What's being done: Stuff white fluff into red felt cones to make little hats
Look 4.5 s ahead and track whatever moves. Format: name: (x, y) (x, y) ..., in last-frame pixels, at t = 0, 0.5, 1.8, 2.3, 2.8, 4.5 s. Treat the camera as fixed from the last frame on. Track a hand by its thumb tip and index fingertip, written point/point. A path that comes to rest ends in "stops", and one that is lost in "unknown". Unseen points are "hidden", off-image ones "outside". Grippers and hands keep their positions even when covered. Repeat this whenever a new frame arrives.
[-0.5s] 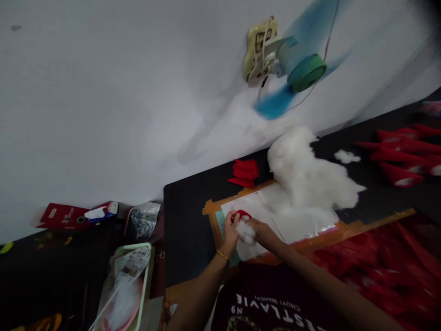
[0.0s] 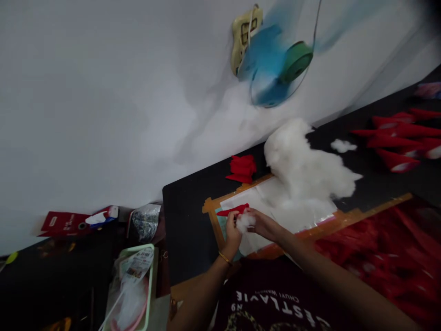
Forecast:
red felt cone: (234, 211) (241, 210) (247, 209) (233, 210) (246, 211) (243, 211)
tuft of white fluff: (245, 222) (253, 210) hidden (245, 211) hidden hidden
left hand: (241, 217)/(242, 215) (246, 214)/(245, 214) (246, 213)/(243, 208) (229, 198)/(231, 203) (244, 200)/(237, 198) (242, 200)/(237, 197)
right hand: (246, 214)/(241, 214) (256, 208)/(251, 208) (255, 216)/(250, 211) (244, 211)/(245, 206) (247, 218)/(243, 214) (234, 214)/(222, 208)

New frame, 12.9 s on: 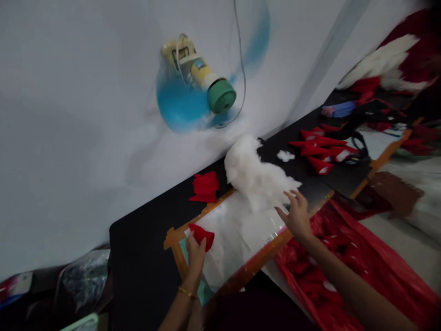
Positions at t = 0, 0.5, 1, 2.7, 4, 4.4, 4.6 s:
red felt cone: (202, 236) (205, 230) (205, 230) hidden (182, 254) (178, 256) (182, 253)
tuft of white fluff: hidden (272, 187) (264, 209) (209, 253) hidden (195, 255) (196, 253)
left hand: (205, 237)/(197, 231) (267, 197)/(270, 184) (237, 232)/(234, 221) unknown
right hand: (276, 205)/(282, 193) (279, 191)/(274, 186) (265, 216)/(264, 215) (208, 253)/(208, 250) (205, 260)/(197, 259) (198, 258)/(194, 248) (201, 261)/(196, 255)

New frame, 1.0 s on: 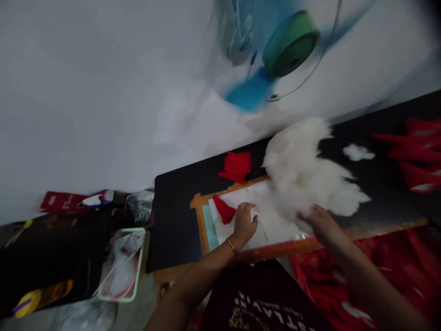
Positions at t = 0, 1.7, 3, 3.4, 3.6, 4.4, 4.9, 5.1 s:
red felt cone: (224, 211) hidden (199, 218) (197, 219) (200, 218) (195, 220) stops
tuft of white fluff: (295, 206) (224, 225) hidden (211, 222) (212, 221) hidden hidden hidden
right hand: (294, 214)/(293, 212) (222, 225)/(223, 222) (218, 229)/(212, 225) (213, 226)/(212, 216) (215, 229)/(212, 222) (210, 221)/(208, 214) (214, 221)/(217, 223) (207, 226)/(210, 222)

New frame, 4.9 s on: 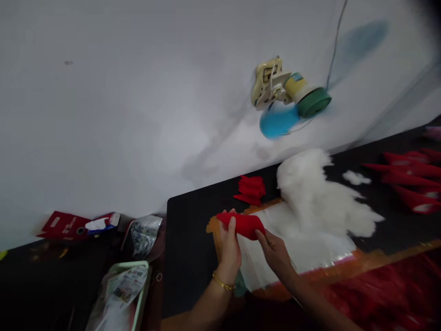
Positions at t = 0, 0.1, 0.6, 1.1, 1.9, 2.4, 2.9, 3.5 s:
red felt cone: (243, 224) (241, 228) (253, 228) (250, 230) (240, 230) (246, 235) (249, 232) (242, 229)
tuft of white fluff: hidden hidden hidden hidden (250, 234) (258, 243) (255, 241) (251, 238)
left hand: (233, 217)/(229, 212) (233, 213)/(232, 213) (244, 217)/(248, 217) (243, 218)/(248, 222) (235, 220)/(238, 222) (245, 222)/(248, 225) (259, 234)/(254, 228) (237, 218)/(240, 218)
right hand: (256, 231)/(253, 238) (251, 236)/(246, 237) (256, 232)/(249, 233) (257, 241)/(257, 234) (268, 236)/(270, 229) (263, 241)/(259, 228) (263, 236)/(250, 235) (267, 235)/(270, 224)

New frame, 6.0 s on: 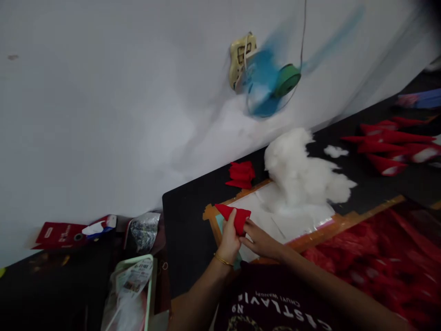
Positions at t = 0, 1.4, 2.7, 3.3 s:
red felt cone: hidden (238, 182) (232, 212) (227, 218)
tuft of white fluff: hidden hidden (272, 215) (270, 225)
left hand: (236, 210)/(237, 211) (248, 185)/(241, 181) (231, 218)/(234, 215) (235, 223)/(236, 223)
right hand: (239, 239)/(238, 236) (314, 234)/(311, 228) (269, 213)/(268, 215) (267, 223)/(265, 220)

